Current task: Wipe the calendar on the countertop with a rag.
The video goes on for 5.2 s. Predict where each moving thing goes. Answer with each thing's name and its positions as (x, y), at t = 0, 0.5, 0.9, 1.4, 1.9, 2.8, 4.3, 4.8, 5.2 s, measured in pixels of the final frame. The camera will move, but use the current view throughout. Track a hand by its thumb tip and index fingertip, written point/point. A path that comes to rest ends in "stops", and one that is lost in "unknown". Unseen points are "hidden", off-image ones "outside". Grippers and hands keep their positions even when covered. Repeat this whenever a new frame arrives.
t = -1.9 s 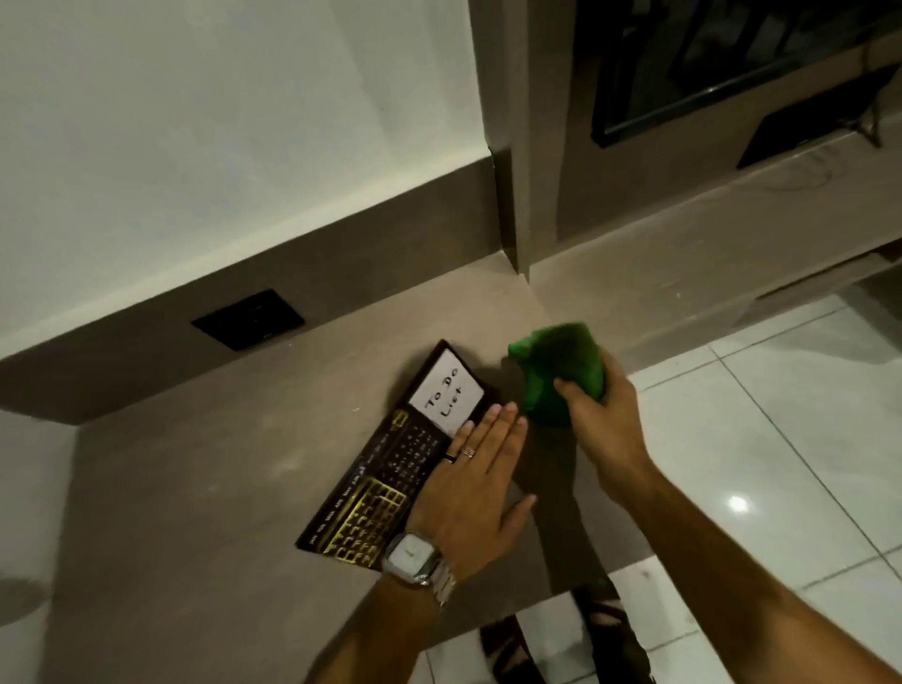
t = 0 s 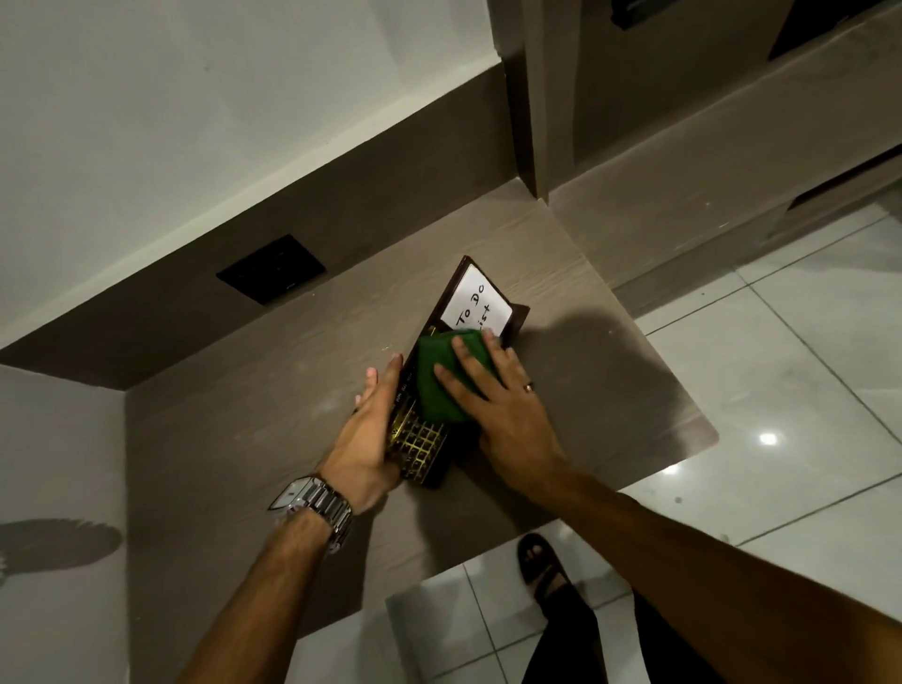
green rag: (451, 375) (426, 419) (416, 412) (459, 360) (457, 421) (467, 422) (533, 318) (503, 329) (524, 286)
left hand: (406, 428)/(397, 356) (427, 465)/(395, 351) (423, 468)/(397, 361) (419, 470)/(395, 355) (422, 463)/(387, 356) (425, 454)/(393, 347) (414, 450)/(391, 346) stops
right hand: (473, 417)/(439, 362) (463, 466)/(411, 423) (464, 449)/(405, 421) (490, 404)/(446, 357) (496, 477)/(450, 436) (481, 455)/(461, 423) (536, 324)/(565, 309) (502, 340)/(526, 314) (526, 294)/(550, 279)

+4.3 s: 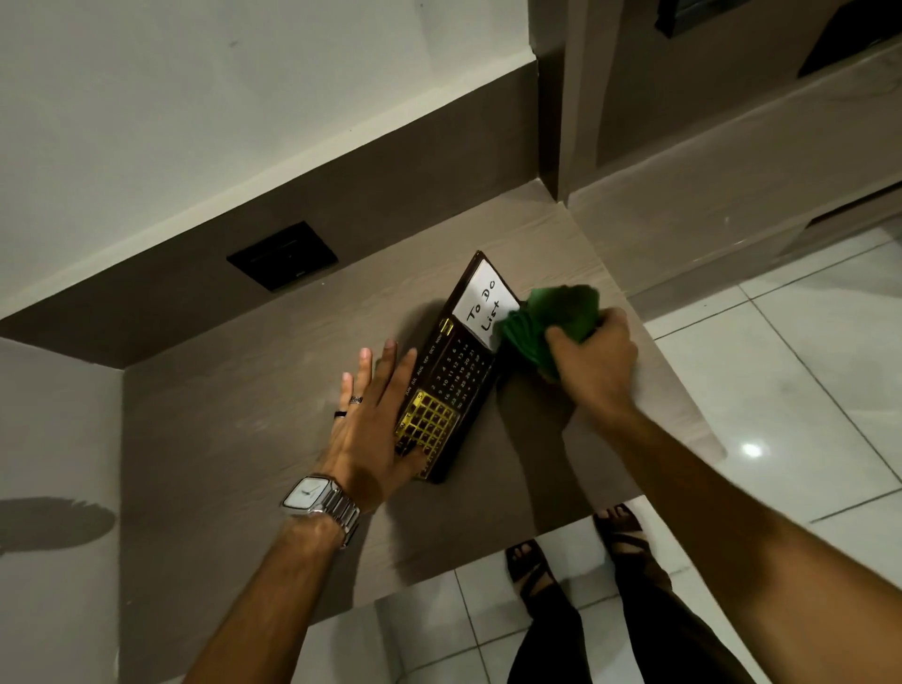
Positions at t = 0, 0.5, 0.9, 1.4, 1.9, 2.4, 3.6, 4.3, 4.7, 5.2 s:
green rag: (550, 324) (518, 333) (541, 291) (497, 395) (490, 423) (497, 400) (526, 319) (453, 453) (505, 377) (502, 385)
right hand: (553, 331)/(582, 318) (516, 344)/(542, 319) (544, 300)/(568, 285) (497, 396)/(505, 378) (507, 431)/(493, 398) (518, 407)/(504, 369) (548, 309)/(557, 291) (471, 454)/(472, 424) (527, 368)/(543, 344) (519, 387)/(535, 362)

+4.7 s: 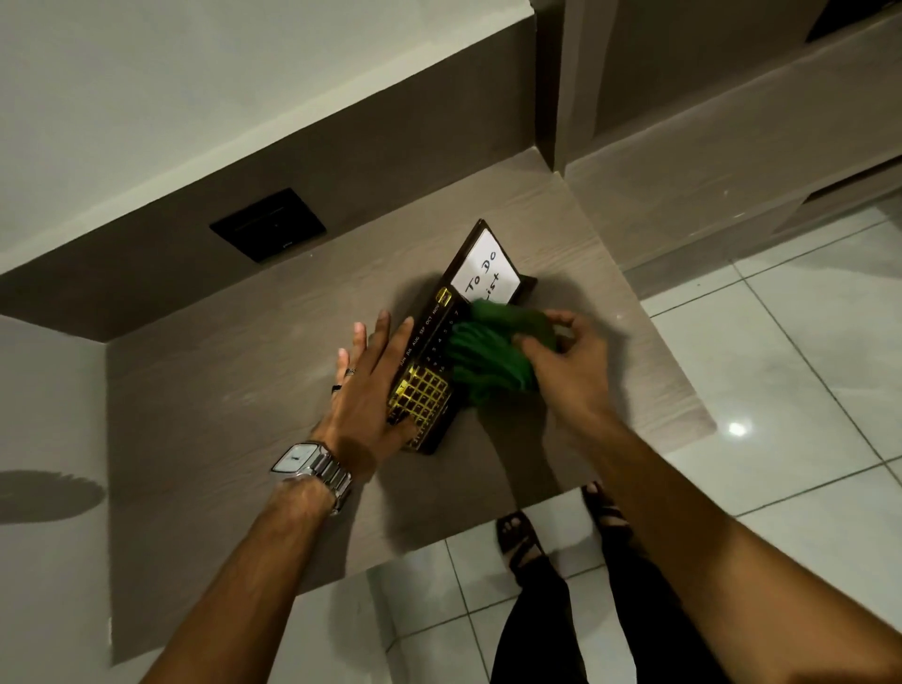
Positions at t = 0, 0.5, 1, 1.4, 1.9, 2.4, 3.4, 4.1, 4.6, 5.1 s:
green rag: (498, 350) (495, 359) (482, 361) (517, 332) (543, 283) (448, 374) (472, 277) (448, 312) (446, 312) (461, 403)
right hand: (520, 340)/(536, 317) (511, 360)/(528, 335) (501, 362)/(515, 337) (538, 329)/(555, 314) (556, 264)/(572, 247) (443, 433)/(425, 381) (501, 308)/(458, 272) (469, 342)/(426, 308) (437, 366)/(421, 314) (471, 476)/(429, 421)

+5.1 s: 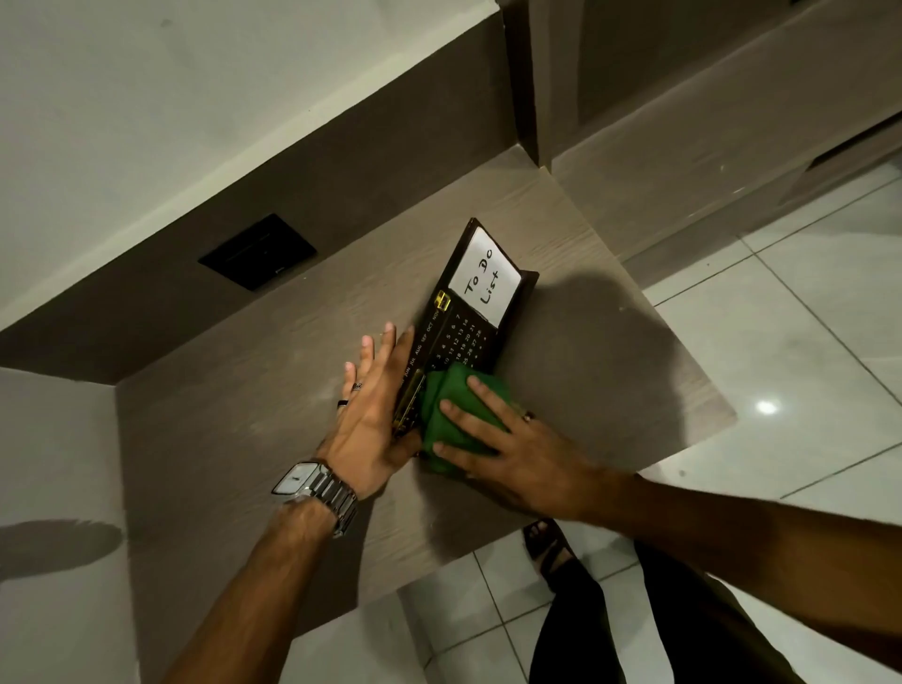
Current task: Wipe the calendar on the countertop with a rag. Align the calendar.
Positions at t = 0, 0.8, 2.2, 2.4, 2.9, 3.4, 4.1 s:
green rag: (462, 416) (525, 285) (627, 316) (677, 207) (625, 205) stops
dark desk calendar with gold grid and to-do note: (457, 341) (456, 339) (462, 333) (462, 333) (462, 333) (447, 335) (390, 355)
left hand: (424, 436)/(405, 326) (424, 421)/(404, 316) (492, 339)/(440, 259) (612, 357)/(573, 296) (616, 383)/(580, 319) (545, 304)/(532, 269) (293, 388)/(287, 375)
right hand: (483, 489)/(433, 436) (545, 316)/(515, 283) (671, 286)/(624, 295) (695, 201)/(677, 187) (613, 247)/(606, 212) (482, 203)/(468, 186) (462, 250)/(462, 265)

